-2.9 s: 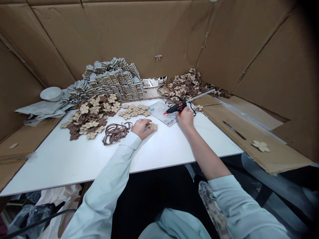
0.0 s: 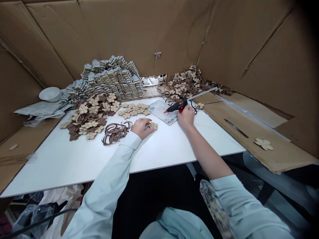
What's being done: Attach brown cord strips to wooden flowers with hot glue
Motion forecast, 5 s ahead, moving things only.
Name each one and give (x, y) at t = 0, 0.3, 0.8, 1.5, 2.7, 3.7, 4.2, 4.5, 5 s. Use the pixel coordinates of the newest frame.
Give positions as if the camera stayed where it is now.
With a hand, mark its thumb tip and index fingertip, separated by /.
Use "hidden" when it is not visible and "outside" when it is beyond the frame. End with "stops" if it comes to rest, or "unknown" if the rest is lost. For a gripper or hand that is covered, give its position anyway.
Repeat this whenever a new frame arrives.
black and orange hot glue gun: (178, 106) (178, 106) (178, 106) (184, 101) (178, 105) (180, 105) (185, 102) (185, 102) (180, 100)
right hand: (178, 111)/(187, 105) (179, 112)/(187, 105) (178, 111)/(187, 105) (182, 106)/(193, 102) (180, 111)/(185, 105) (182, 110)/(187, 103) (185, 107)/(193, 101) (187, 108)/(192, 101) (180, 104)/(186, 99)

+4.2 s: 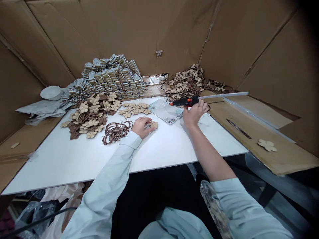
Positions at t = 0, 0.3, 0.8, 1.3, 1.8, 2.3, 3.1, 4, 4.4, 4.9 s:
black and orange hot glue gun: (186, 102) (186, 101) (181, 100) (169, 108) (165, 111) stops
right hand: (186, 106)/(194, 100) (188, 107)/(193, 101) (182, 104)/(188, 98) (171, 111)/(173, 102) (170, 113)/(170, 104) stops

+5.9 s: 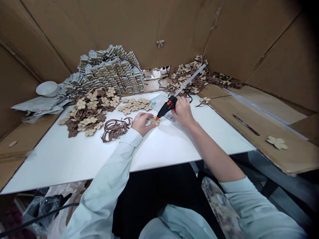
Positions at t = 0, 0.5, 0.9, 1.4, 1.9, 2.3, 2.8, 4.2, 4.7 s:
black and orange hot glue gun: (168, 106) (174, 101) (187, 96) (184, 96) (183, 99) stops
brown cord strip: hidden hidden hidden hidden hidden hidden hidden (144, 122) (150, 111)
left hand: (156, 126)/(154, 117) (156, 126)/(153, 117) (156, 126)/(153, 117) (156, 125)/(153, 118) (157, 124)/(154, 119) (144, 117)/(147, 115) (146, 119)/(143, 111) (141, 111)/(143, 110) (146, 113)/(147, 112)
right hand: (173, 109)/(172, 99) (177, 104)/(179, 96) (186, 99)/(196, 94) (182, 102)/(189, 99) (183, 104)/(188, 100) (181, 106)/(189, 101) (190, 103)/(195, 96) (149, 122)/(149, 124) (158, 114)/(157, 116)

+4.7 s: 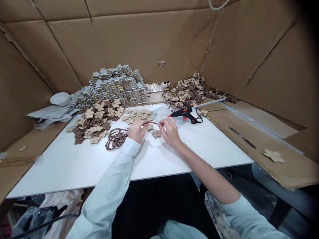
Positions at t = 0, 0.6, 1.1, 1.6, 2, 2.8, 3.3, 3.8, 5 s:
brown cord strip: (152, 122) (151, 126) (150, 129) (152, 129) (152, 130) (151, 129) (151, 131) (155, 129) (167, 132)
left hand: (148, 124)/(149, 122) (150, 124)/(149, 123) (149, 123)/(149, 123) (153, 125)/(152, 123) (153, 125)/(152, 123) (151, 123)/(150, 120) (150, 123)/(148, 119) (154, 125)/(153, 120) (152, 130)/(154, 128)
right hand: (160, 124)/(158, 126) (154, 130)/(154, 130) (151, 134)/(153, 134) (152, 129)/(154, 136) (151, 131)/(151, 137) (150, 133)/(150, 137) (152, 132)/(149, 135) (153, 129)/(153, 133) (163, 129)/(163, 132)

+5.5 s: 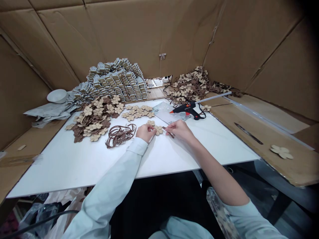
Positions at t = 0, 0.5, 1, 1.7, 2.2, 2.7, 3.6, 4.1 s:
light wooden flower: (159, 130) (156, 126) (156, 126) (157, 126) (158, 127) (158, 126) (156, 125) (155, 124)
brown cord strip: (168, 131) (166, 130) (164, 131) (164, 132) (165, 133) (165, 133) (161, 131) (160, 130)
left hand: (157, 131)/(155, 131) (155, 126)/(154, 126) (154, 127)/(153, 122) (156, 125)/(157, 122) (156, 125)/(157, 122) (163, 130)/(158, 124) (157, 124)/(155, 123) (156, 123)/(154, 122)
right hand: (166, 130)/(165, 132) (163, 127)/(161, 130) stops

